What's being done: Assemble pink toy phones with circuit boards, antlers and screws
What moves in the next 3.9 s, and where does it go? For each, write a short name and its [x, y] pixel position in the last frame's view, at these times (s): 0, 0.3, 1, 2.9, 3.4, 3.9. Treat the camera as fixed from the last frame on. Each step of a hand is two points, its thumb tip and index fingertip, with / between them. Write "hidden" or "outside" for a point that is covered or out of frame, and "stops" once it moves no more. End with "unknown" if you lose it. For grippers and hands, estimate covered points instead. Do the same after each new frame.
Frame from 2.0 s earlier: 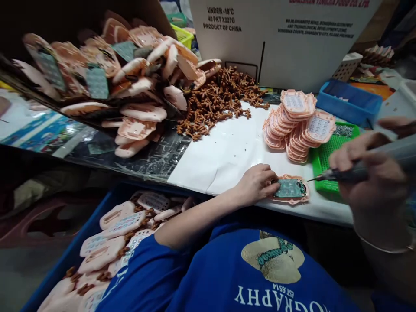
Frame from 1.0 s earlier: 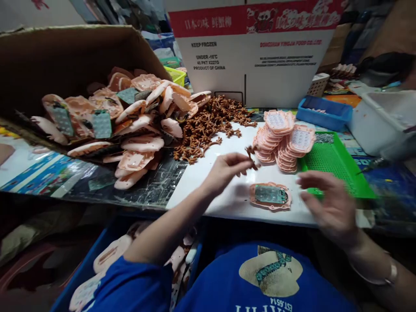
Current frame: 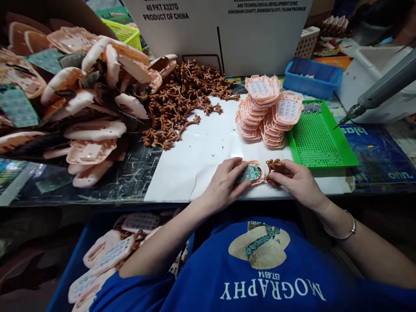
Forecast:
pink toy phone body shell: [250, 173] [251, 173] [251, 174] hidden hidden [230, 139]
brown plastic antlers: [274, 166] [269, 165] [270, 174] hidden hidden hidden
pink keypad front cover: [262, 88] [262, 88] [262, 88] [259, 73] [257, 84] [243, 120]
left hand: [249, 182]/[250, 163] [249, 182]/[251, 164] [250, 183]/[251, 164] [228, 125]/[244, 120] [234, 127]/[251, 128] [217, 127]/[245, 119]
right hand: [269, 175]/[271, 175] [263, 172]/[267, 169] [265, 163]/[263, 162] [254, 80]/[268, 64] [245, 93]/[261, 72] [238, 128]/[244, 99]

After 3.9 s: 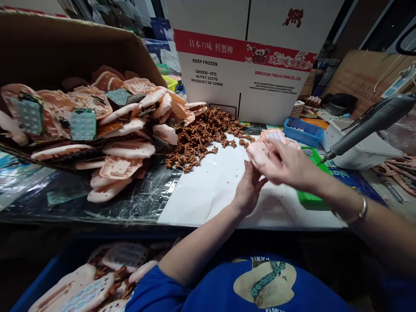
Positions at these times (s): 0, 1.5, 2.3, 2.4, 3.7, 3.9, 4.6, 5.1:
pink toy phone body shell: [257, 169] [271, 241] [270, 245] [270, 244] [257, 240] [255, 240] [262, 213] [272, 195]
brown plastic antlers: hidden [270, 227] [268, 230] [268, 229] [251, 226] [251, 229] [254, 187] [270, 175]
left hand: [247, 159]/[265, 155] [268, 240]/[271, 230] [265, 239]/[270, 233] [266, 238]/[269, 232] [260, 243]/[258, 228] [263, 244]/[260, 230] [265, 203]/[262, 193] [283, 202]/[269, 182]
right hand: [262, 161]/[265, 142] [275, 237]/[276, 239] [273, 242]/[280, 242] [273, 240]/[280, 243] [267, 244]/[267, 238] [268, 242]/[264, 241] [274, 222]/[268, 209] [273, 230]/[264, 229]

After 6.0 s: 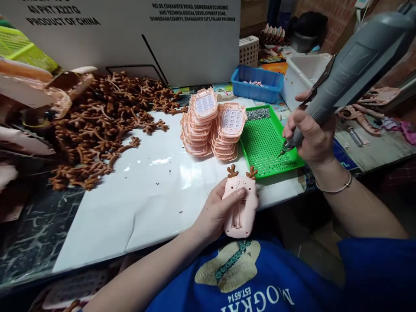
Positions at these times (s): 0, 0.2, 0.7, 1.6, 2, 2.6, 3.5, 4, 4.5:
gray electric screwdriver: [354, 69] [346, 81] [342, 83] [321, 132] [330, 107] [337, 88] [292, 142] [266, 135] [285, 119]
brown plastic antlers: [242, 172] [244, 173] [242, 172] [241, 174] [241, 176] [241, 173] [235, 175] [232, 175] [231, 176]
right hand: [295, 114]/[300, 99] [294, 116]/[299, 104] [288, 118]/[293, 108] [260, 172]/[264, 137] unknown

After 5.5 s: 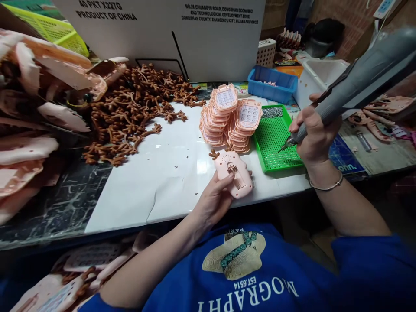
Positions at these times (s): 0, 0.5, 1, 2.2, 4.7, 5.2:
gray electric screwdriver: [361, 82] [316, 134] [322, 113] [337, 111] hidden hidden
pink toy phone body shell: [234, 174] [233, 174] [235, 174] [237, 174] [160, 230] [159, 227]
brown plastic antlers: [221, 153] [218, 153] [223, 152] [223, 152] hidden [165, 199]
left hand: [238, 174]/[239, 163] [238, 173]/[236, 161] [240, 172]/[238, 162] [239, 171]/[238, 161] [173, 200]/[173, 211] [145, 226]/[155, 221]
right hand: [304, 107]/[315, 98] [264, 164]/[271, 135] [263, 163]/[261, 145] [306, 113]/[308, 100] [163, 241]/[145, 230] [190, 234]/[152, 239]

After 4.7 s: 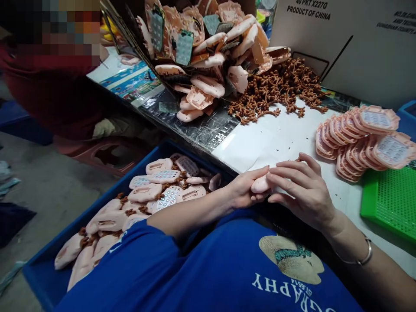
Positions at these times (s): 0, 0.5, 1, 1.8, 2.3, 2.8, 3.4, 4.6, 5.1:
pink toy phone body shell: [262, 184] [256, 180] [113, 227] hidden hidden hidden hidden hidden hidden
pink toy phone body shell: hidden hidden hidden [189, 97] [177, 51] [272, 90] [266, 194] [282, 181] [296, 181]
green and brown circuit board: hidden hidden hidden hidden [204, 104] [265, 119] [283, 178] [298, 166] [292, 163]
small black wired speaker: hidden hidden hidden hidden hidden hidden [297, 174] [321, 193] [317, 175]
left hand: [271, 169]/[272, 177] [250, 173]/[253, 174] [112, 171]/[123, 173] [201, 114]/[206, 104] [172, 61]/[170, 54] [254, 99]/[258, 88] [252, 197]/[265, 194] [287, 164]/[296, 163] [283, 164]/[284, 163]
right hand: [269, 193]/[267, 177] [275, 203]/[271, 187] unknown

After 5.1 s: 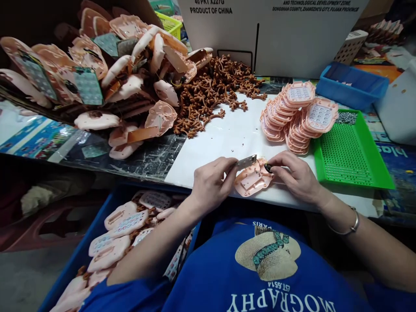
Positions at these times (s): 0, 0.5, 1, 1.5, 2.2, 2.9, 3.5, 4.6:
pink toy phone body shell: [254, 179] [253, 191] [254, 192] [248, 183] [249, 183] [255, 184] [260, 185] [258, 181]
green and brown circuit board: [244, 163] [233, 174] [232, 177] [235, 163] [241, 164] [251, 169] [282, 170] [278, 170]
small black wired speaker: [268, 167] [265, 182] stops
left hand: [235, 168]/[238, 165] [229, 177]/[228, 164] [228, 175]/[228, 160] [232, 166]/[231, 154] [231, 169]/[233, 159] [250, 177]/[247, 157] [260, 175]/[264, 177] [260, 187]/[258, 188]
right hand: [274, 166]/[269, 168] [270, 181]/[267, 182] [271, 179]/[265, 180] [265, 179]/[267, 183] [264, 180]/[262, 181] [258, 167]/[253, 165] [278, 176]/[273, 172] [278, 175]/[276, 172]

